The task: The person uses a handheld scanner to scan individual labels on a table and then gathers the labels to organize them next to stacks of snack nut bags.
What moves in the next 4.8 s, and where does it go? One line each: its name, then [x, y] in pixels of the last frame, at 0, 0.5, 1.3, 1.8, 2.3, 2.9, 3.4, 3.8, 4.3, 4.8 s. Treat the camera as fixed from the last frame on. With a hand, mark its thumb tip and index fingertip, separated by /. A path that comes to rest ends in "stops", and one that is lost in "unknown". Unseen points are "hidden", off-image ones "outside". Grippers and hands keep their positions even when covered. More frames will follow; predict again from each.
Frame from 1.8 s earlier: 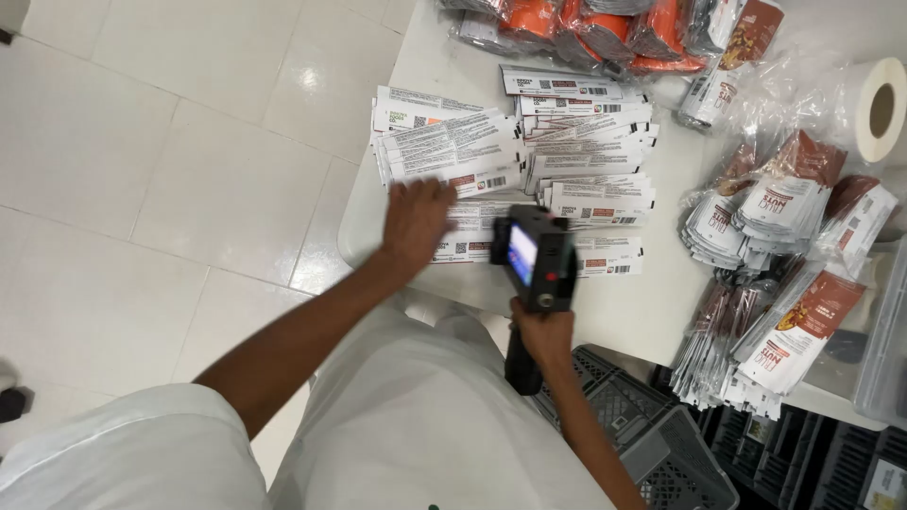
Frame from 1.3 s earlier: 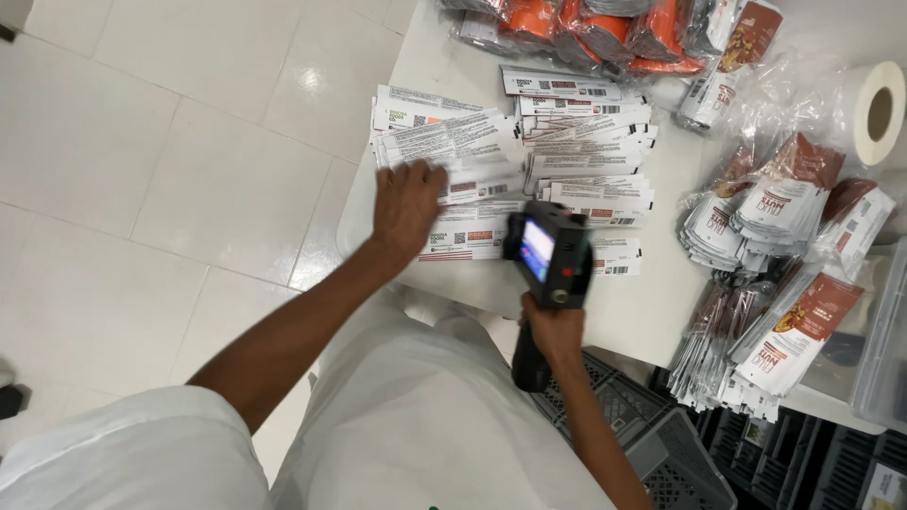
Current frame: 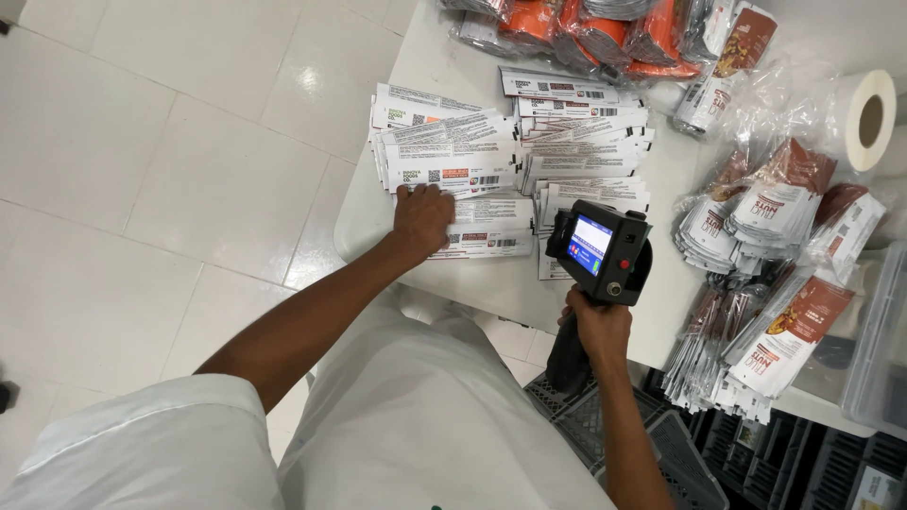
black handheld scanner: [599, 264] [549, 261] [518, 261] [512, 263] [519, 262] [515, 262] [519, 259] [557, 256] [572, 258] [562, 252]
white printed label: [472, 229] [453, 154] hidden hidden hidden hidden hidden hidden hidden hidden
white printed label: hidden hidden hidden hidden hidden hidden [461, 228] [467, 177] hidden hidden
white printed label: hidden hidden hidden hidden hidden hidden hidden [468, 231] [476, 189] [455, 177]
left hand: [443, 240]/[445, 222] [444, 197]/[446, 173] [437, 236]/[442, 215] [437, 234]/[443, 218] [443, 240]/[446, 215] [435, 236]/[440, 224] [442, 241]/[445, 219] [426, 198]/[431, 180] [431, 203]/[436, 189] [436, 232]/[440, 215]
right hand: [562, 299]/[563, 308] [515, 299]/[526, 303] [499, 297]/[503, 305] [498, 297]/[501, 306] [502, 299]/[504, 307] [498, 297]/[503, 307] [499, 294]/[504, 301] [530, 291]/[536, 300] [538, 289]/[543, 298] [536, 286]/[540, 294]

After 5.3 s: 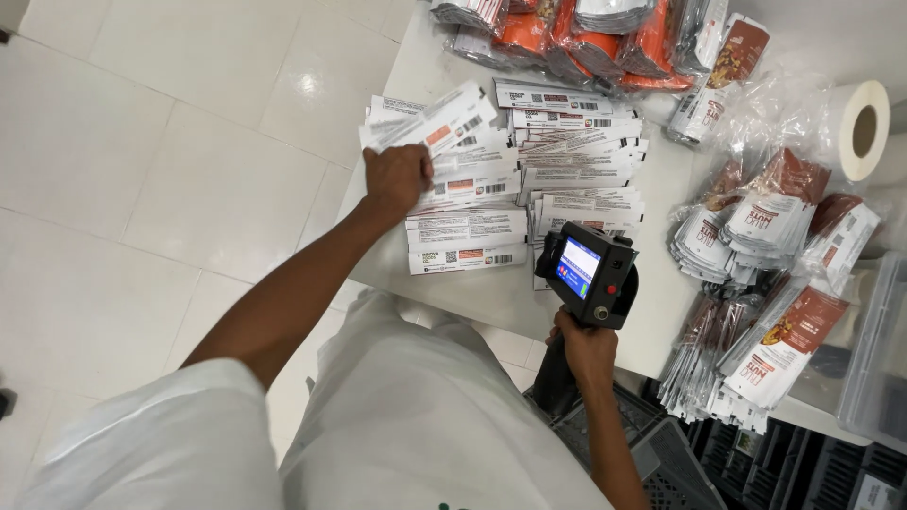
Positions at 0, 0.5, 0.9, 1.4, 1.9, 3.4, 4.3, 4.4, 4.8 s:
black handheld scanner: [587, 285] [588, 289] [545, 286] [569, 283] [563, 278] [513, 275] [558, 278] [528, 275] [564, 280]
white printed label: [437, 129] [437, 100] stops
white printed label: hidden hidden [468, 244] [477, 207] [451, 182] hidden hidden hidden hidden
white printed label: hidden hidden hidden hidden hidden [461, 244] [468, 195] [454, 182] hidden
white printed label: hidden hidden hidden hidden hidden hidden [463, 244] [463, 244] [474, 224]
left hand: [428, 185]/[427, 183] [460, 273]/[476, 209] [452, 251]/[457, 228] [441, 213]/[440, 212] [438, 246]/[439, 241] [432, 243]/[439, 227] [425, 203]/[431, 189] [443, 235]/[446, 210] [436, 225]/[440, 220]
right hand: [554, 319]/[552, 330] [551, 323]/[551, 326] [519, 318]/[518, 328] [540, 314]/[537, 327] [535, 311]/[537, 323] [494, 310]/[497, 321] [526, 310]/[532, 321] [503, 311]/[508, 321] [534, 314]/[533, 327]

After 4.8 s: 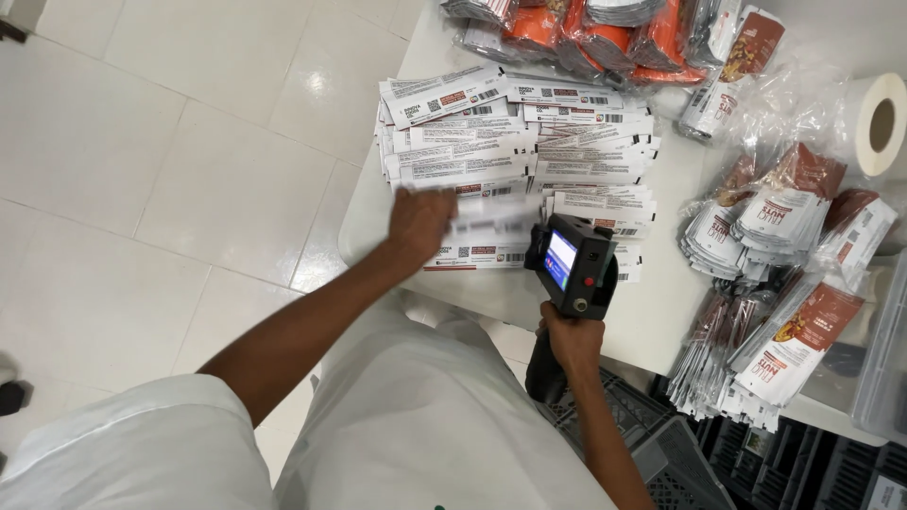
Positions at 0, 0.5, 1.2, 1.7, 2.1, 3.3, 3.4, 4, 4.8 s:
black handheld scanner: [572, 276] [572, 278] [578, 276] [527, 262] [530, 272] [583, 280] [589, 285] [521, 262] [566, 274]
white printed label: [482, 220] [461, 185] hidden hidden hidden hidden hidden hidden hidden
white printed label: [479, 254] [483, 238] [467, 156] hidden hidden hidden hidden hidden hidden
white printed label: hidden hidden [475, 207] [462, 127] stops
left hand: [444, 221]/[447, 216] [450, 243]/[451, 232] [444, 209]/[445, 201] [450, 237]/[450, 228] [453, 246]/[457, 225] [440, 223]/[441, 219] [447, 244]/[446, 240] [447, 248]/[444, 238] [448, 249]/[447, 245]
right hand: [542, 310]/[541, 323] [542, 310]/[542, 320] [544, 310]/[543, 321] [512, 299]/[518, 310] [511, 311]/[515, 318] [550, 318]/[549, 328] [555, 321]/[554, 327] [509, 303]/[522, 308] [539, 309]/[540, 322]

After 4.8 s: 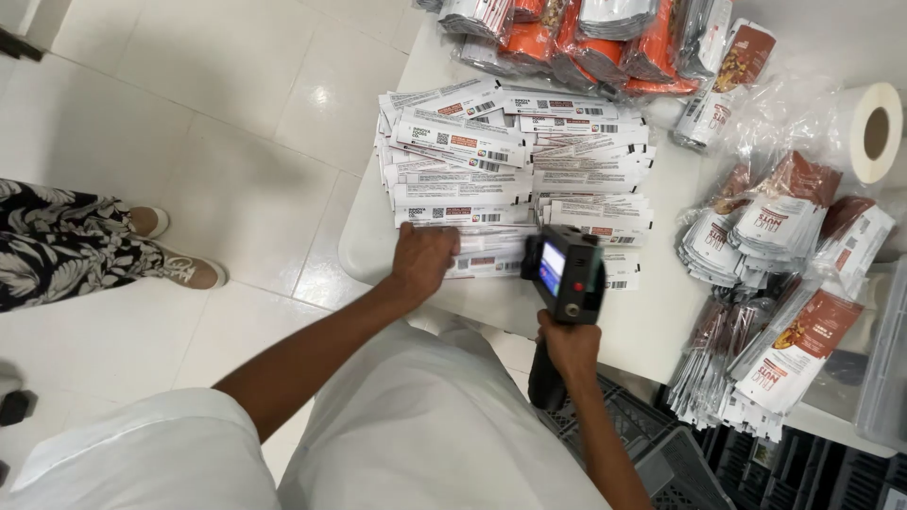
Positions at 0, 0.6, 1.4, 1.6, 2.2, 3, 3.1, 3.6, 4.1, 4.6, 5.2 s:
black handheld scanner: [565, 283] [567, 277] [534, 280] [526, 281] [544, 281] [547, 280] [520, 281] [531, 278] [591, 294] [588, 298] [553, 299]
white printed label: [475, 251] [457, 188] hidden hidden hidden hidden hidden hidden hidden hidden hidden
white printed label: hidden hidden hidden hidden hidden hidden hidden [469, 255] [471, 211] [457, 185] [457, 185]
left hand: [448, 259]/[448, 255] [454, 255]/[455, 247] [447, 244]/[449, 222] [440, 259]/[443, 247] [444, 260]/[450, 247] [440, 235]/[442, 212] [448, 265]/[450, 243] [451, 255]/[452, 234] [438, 223]/[436, 216] [479, 289]/[496, 221] [459, 274]/[459, 247]
right hand: [538, 317]/[540, 330] [536, 311]/[539, 321] [515, 319]/[518, 329] [512, 318]/[517, 328] [526, 319]/[530, 326] [522, 319]/[530, 328] [508, 319]/[512, 327] [511, 318]/[517, 327] [560, 330]/[560, 338] [552, 334]/[550, 341] [525, 336]/[525, 348]

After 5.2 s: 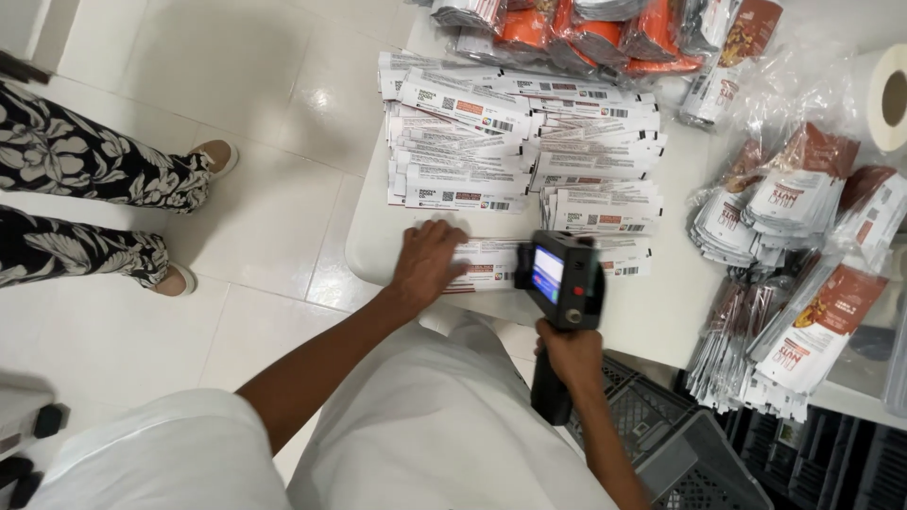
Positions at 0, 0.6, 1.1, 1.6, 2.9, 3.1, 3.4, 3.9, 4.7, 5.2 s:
black handheld scanner: [563, 289] [570, 292] [534, 288] [567, 291] [566, 292] [525, 289] [548, 295] [567, 301] [516, 283] [563, 286]
white printed label: [479, 265] [480, 228] [451, 197] [451, 197] hidden hidden hidden hidden hidden hidden
white printed label: hidden [472, 267] [472, 267] [473, 259] [453, 199] hidden hidden hidden hidden hidden
white printed label: hidden hidden hidden hidden [470, 245] [461, 215] [460, 215] [445, 165] stops
white printed label: hidden hidden hidden hidden hidden hidden hidden hidden [466, 260] [475, 220]
left hand: [466, 270]/[465, 243] [438, 237]/[436, 227] [452, 265]/[454, 247] [450, 260]/[446, 255] [439, 253]/[442, 238] [440, 243]/[443, 225] [449, 239]/[445, 207] [425, 262]/[452, 232] [452, 265]/[452, 252] [446, 233]/[445, 223]
right hand: [536, 328]/[537, 340] [538, 329]/[540, 340] [515, 328]/[518, 338] [535, 328]/[539, 341] [536, 328]/[538, 341] [509, 330]/[511, 340] [523, 334]/[523, 345] [536, 340]/[537, 353] [504, 324]/[509, 332] [535, 326]/[535, 337]

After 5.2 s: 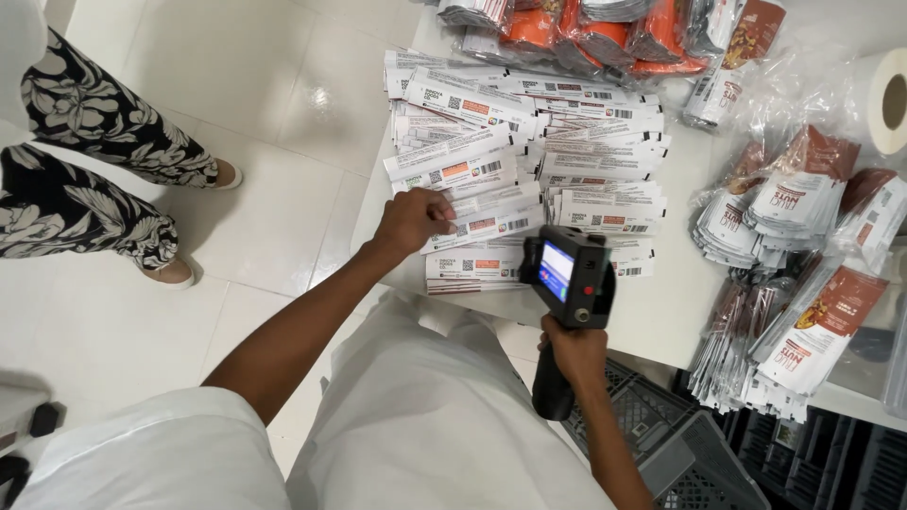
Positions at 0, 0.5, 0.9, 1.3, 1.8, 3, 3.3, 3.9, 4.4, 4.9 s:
black handheld scanner: [570, 286] [553, 282] [583, 290] [602, 295] [609, 296] [618, 304] [627, 304] [573, 281] [590, 284] [549, 282]
white printed label: [480, 220] [456, 199] hidden hidden hidden hidden hidden hidden hidden hidden
white printed label: hidden hidden hidden [488, 264] [488, 264] [486, 257] [508, 241] [489, 256] [492, 233] [460, 199]
left hand: [452, 233]/[451, 223] [457, 263]/[457, 254] [472, 255]/[471, 230] [485, 259]/[490, 243] [487, 246]/[488, 244] [505, 255]/[509, 249] [516, 230]/[515, 220] [472, 255]/[474, 230] [470, 241]/[467, 237] [457, 268]/[455, 260]
right hand: [541, 325]/[541, 336] [531, 322]/[535, 329] [551, 328]/[552, 335] [567, 330]/[569, 333] [573, 333]/[574, 337] [580, 340]/[583, 341] [588, 339]/[589, 341] [546, 323]/[550, 329] [558, 323]/[561, 330] [531, 322]/[538, 328]

